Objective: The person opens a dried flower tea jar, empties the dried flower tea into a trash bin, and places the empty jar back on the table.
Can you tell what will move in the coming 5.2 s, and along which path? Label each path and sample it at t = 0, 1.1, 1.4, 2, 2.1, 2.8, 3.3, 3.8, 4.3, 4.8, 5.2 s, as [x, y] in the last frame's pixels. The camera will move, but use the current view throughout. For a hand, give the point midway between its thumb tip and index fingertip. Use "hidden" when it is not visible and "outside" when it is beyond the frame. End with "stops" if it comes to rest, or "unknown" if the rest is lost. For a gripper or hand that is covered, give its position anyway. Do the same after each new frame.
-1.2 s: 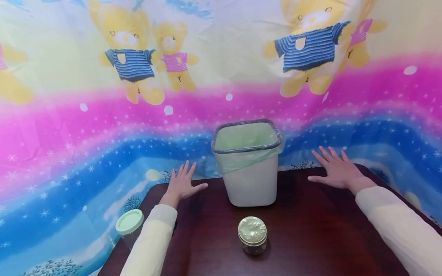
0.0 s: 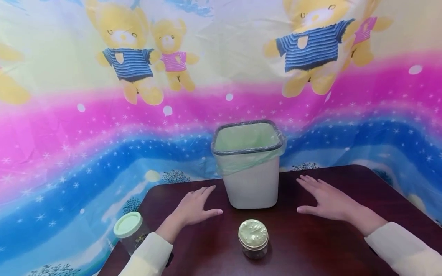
left hand: [220, 199] [248, 230] [251, 232] [255, 235] [255, 236] [255, 238] [255, 239] [256, 239] [257, 238] [251, 235] [254, 240]
right hand: [300, 195] [272, 228] [266, 234] [259, 240] [259, 240] [259, 243] [256, 237] stops

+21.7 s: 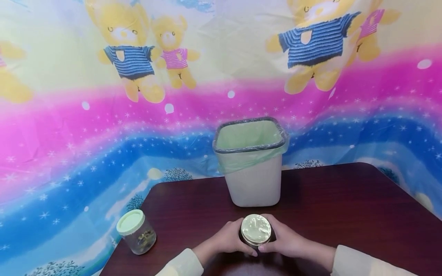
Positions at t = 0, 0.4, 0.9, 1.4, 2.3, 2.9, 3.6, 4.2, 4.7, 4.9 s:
gold metal jar lid: [256, 229] [258, 219] [271, 210] [276, 212] [277, 216] stops
right hand: [260, 232] [262, 223] [276, 214] [281, 216] [283, 220] [285, 219] [285, 220] [286, 219] [286, 202] [286, 186]

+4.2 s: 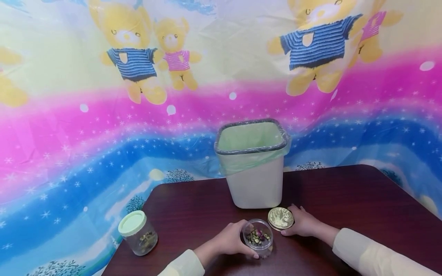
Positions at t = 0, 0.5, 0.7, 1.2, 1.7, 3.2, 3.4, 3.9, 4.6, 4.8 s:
clear jar of dried flower tea: [258, 238] [258, 239] [258, 239] [258, 239] [258, 238] [256, 238] [254, 234] [246, 216] [224, 193] [220, 187]
left hand: [258, 243] [258, 243] [258, 244] [257, 243] [258, 243] [257, 242] [255, 237] [248, 218] [226, 193] [221, 185]
right hand: [287, 220] [288, 204] [288, 188] [295, 143] [285, 122] [282, 128] unknown

